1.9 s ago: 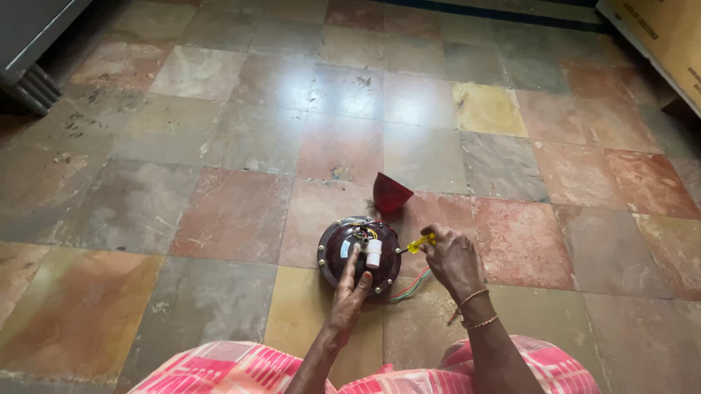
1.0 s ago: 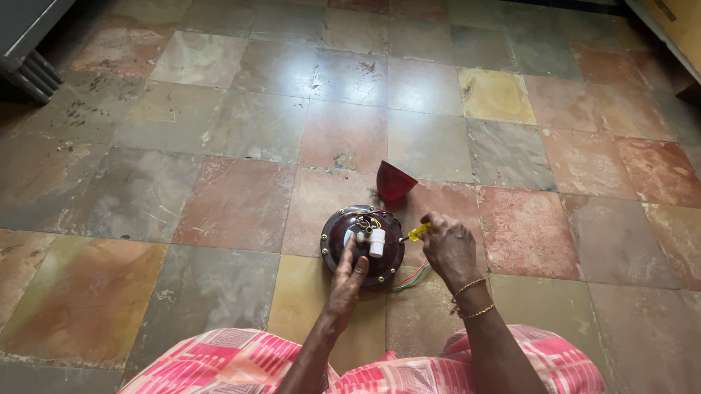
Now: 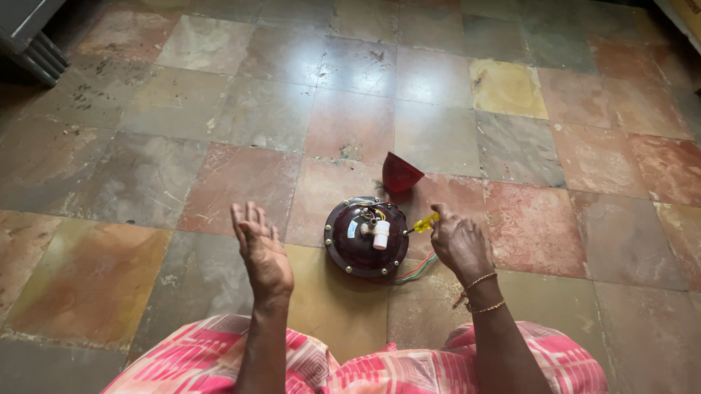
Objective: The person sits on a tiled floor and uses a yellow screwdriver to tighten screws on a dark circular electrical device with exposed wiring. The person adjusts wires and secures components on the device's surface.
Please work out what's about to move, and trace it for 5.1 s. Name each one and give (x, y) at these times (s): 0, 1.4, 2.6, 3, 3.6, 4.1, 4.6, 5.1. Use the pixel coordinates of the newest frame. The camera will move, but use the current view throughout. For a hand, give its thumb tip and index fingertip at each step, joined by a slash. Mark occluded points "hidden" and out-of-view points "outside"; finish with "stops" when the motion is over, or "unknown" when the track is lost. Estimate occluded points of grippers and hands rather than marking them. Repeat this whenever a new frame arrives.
yellow screwdriver: (425, 223) (421, 214) (416, 232) (417, 226) (405, 223) (411, 229) (422, 235) (407, 250)
left hand: (241, 224)/(233, 204) (360, 237)/(344, 225) (363, 257)/(355, 241) (375, 276)/(359, 253) (382, 282)/(361, 261) (387, 283)/(366, 260) (386, 284)/(367, 269) (385, 286)/(367, 274)
right hand: (431, 218)/(435, 205) (405, 211)/(414, 204) (409, 227)/(414, 210) (410, 225)/(425, 217) (413, 225)/(393, 207) (416, 225)/(404, 216) (427, 237)/(419, 227) (413, 258)/(403, 246)

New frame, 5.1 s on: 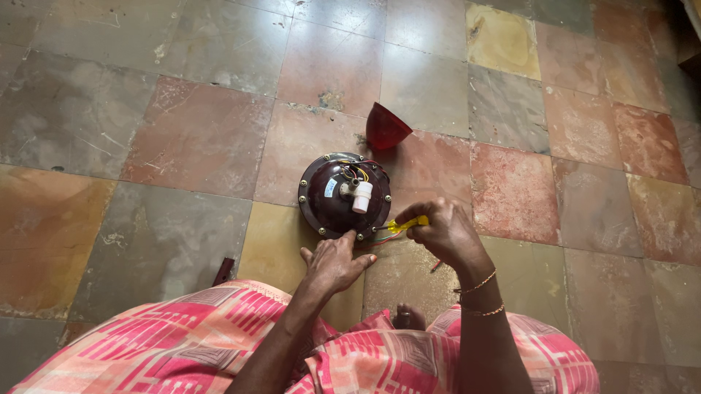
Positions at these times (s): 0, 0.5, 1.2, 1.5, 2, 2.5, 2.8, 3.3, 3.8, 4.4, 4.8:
left hand: (374, 259)/(354, 245) (374, 260)/(354, 246) (375, 259)/(354, 245) (375, 259)/(354, 244) (346, 237)/(330, 214) (337, 237)/(328, 233) (339, 240)/(329, 235) (335, 241)/(328, 234) (335, 240)/(332, 240) (334, 234)/(332, 232) (345, 234)/(326, 184)
right hand: (409, 233)/(399, 219) (408, 228)/(401, 217) (407, 228)/(398, 216) (407, 226)/(398, 217) (402, 214)/(404, 215) (419, 217)/(407, 207) (396, 213)/(411, 214) (385, 215)/(406, 216) (404, 219)/(396, 208) (397, 220)/(405, 218) (400, 230)/(391, 219)

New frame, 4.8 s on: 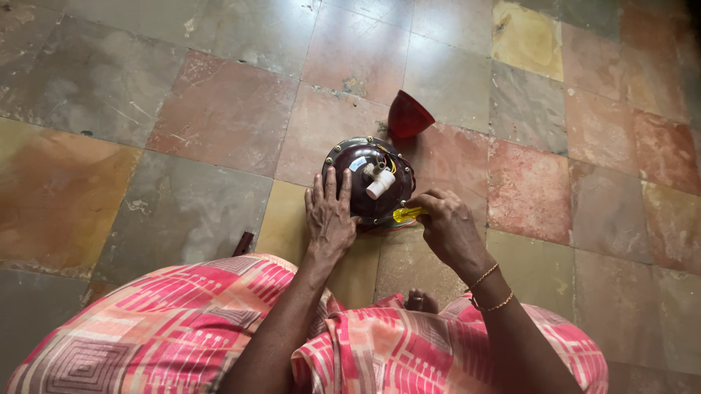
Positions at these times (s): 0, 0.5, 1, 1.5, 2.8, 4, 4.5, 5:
yellow screwdriver: (407, 213) (399, 210) (395, 208) (395, 209) (407, 202) (410, 201) (399, 198) (407, 198)
dark round fan motor with wires: (368, 182) (365, 182) (364, 180) (364, 183) (366, 182) (385, 177) (376, 177) (374, 177)
left hand: (360, 219)/(346, 167) (344, 215)/(343, 167) (348, 219)/(341, 168) (347, 221)/(342, 173) (349, 220)/(345, 168) (357, 243)/(322, 211) (356, 226)/(333, 193) (358, 225)/(336, 194)
right hand: (417, 215)/(409, 204) (403, 211)/(403, 192) (399, 206)/(396, 187) (404, 209)/(394, 195) (419, 203)/(404, 173) (419, 196)/(410, 174) (405, 190)/(404, 171) (411, 197)/(405, 182)

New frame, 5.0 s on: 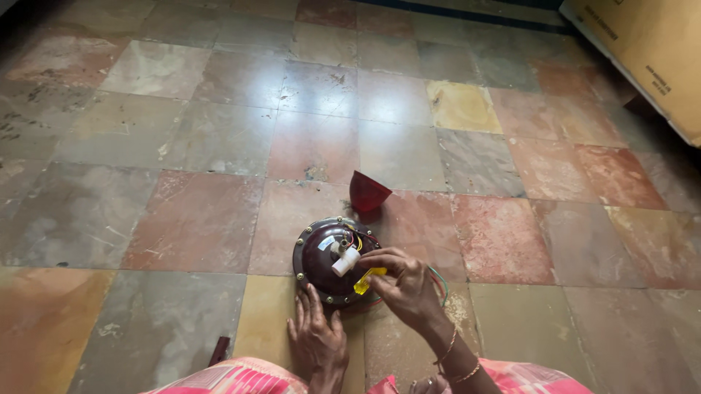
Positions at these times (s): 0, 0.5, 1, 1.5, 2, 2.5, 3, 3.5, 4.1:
yellow screwdriver: (368, 280) (371, 284) (368, 285) (365, 287) (371, 272) (361, 255) (364, 252) (361, 258) (349, 263)
dark round fan motor with wires: (337, 262) (336, 261) (335, 261) (335, 266) (335, 257) (336, 243) (339, 241) stops
left hand: (338, 311)/(308, 284) (338, 313)/(308, 284) (339, 316)/(310, 280) (340, 315)/(317, 280) (352, 302)/(308, 260) (350, 286)/(310, 243) (335, 283)/(317, 245) (334, 300)/(321, 249) (336, 301)/(323, 251)
right hand: (372, 278)/(363, 265) (384, 270)/(383, 243) (378, 280)/(365, 260) (371, 277)/(366, 274) (381, 262)/(374, 250) (366, 246)/(357, 229) (364, 248)/(366, 228) (369, 257)/(355, 253) (366, 254)/(361, 243)

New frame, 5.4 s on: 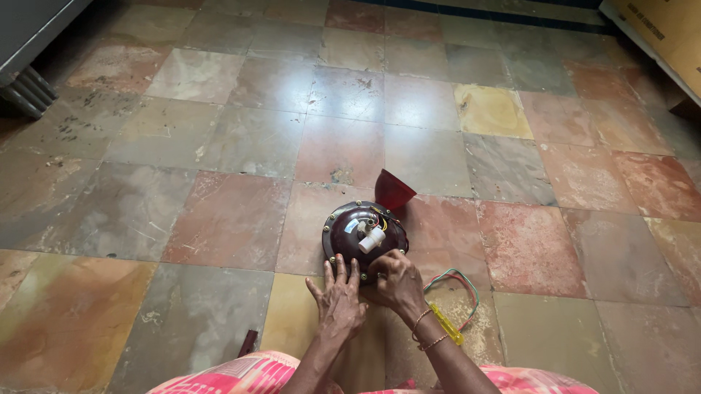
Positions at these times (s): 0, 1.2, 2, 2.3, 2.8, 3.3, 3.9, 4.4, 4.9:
right hand: (380, 273)/(373, 270) (378, 275)/(382, 267) (374, 277)/(390, 272) (380, 274)/(378, 270) (377, 272)/(380, 269) (379, 275)/(384, 273) (378, 274)/(381, 273) (375, 276)/(387, 273) (378, 276)/(388, 269)

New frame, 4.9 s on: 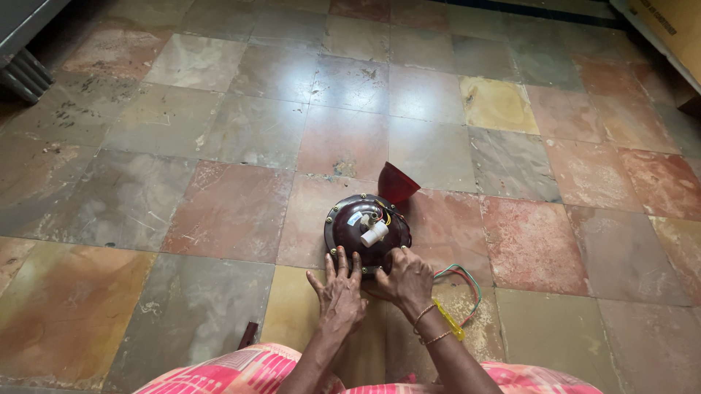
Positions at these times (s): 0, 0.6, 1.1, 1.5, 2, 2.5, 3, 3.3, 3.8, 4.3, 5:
small metal screw: hidden hidden hidden (375, 274) (369, 321) (369, 321) hidden hidden hidden hidden hidden
left hand: (365, 304)/(353, 252) (358, 306)/(353, 252) (358, 304)/(352, 251) (357, 306)/(352, 252) (352, 303)/(352, 251) stops
right hand: (380, 269)/(390, 262) (375, 271)/(389, 259) (378, 270)/(387, 260) (379, 270)/(373, 265) (411, 250)/(412, 245) (398, 248)/(407, 244) (403, 248)/(406, 243) (401, 250)/(406, 245) (400, 248)/(409, 248) (401, 249)/(405, 248) (385, 268)/(382, 261)

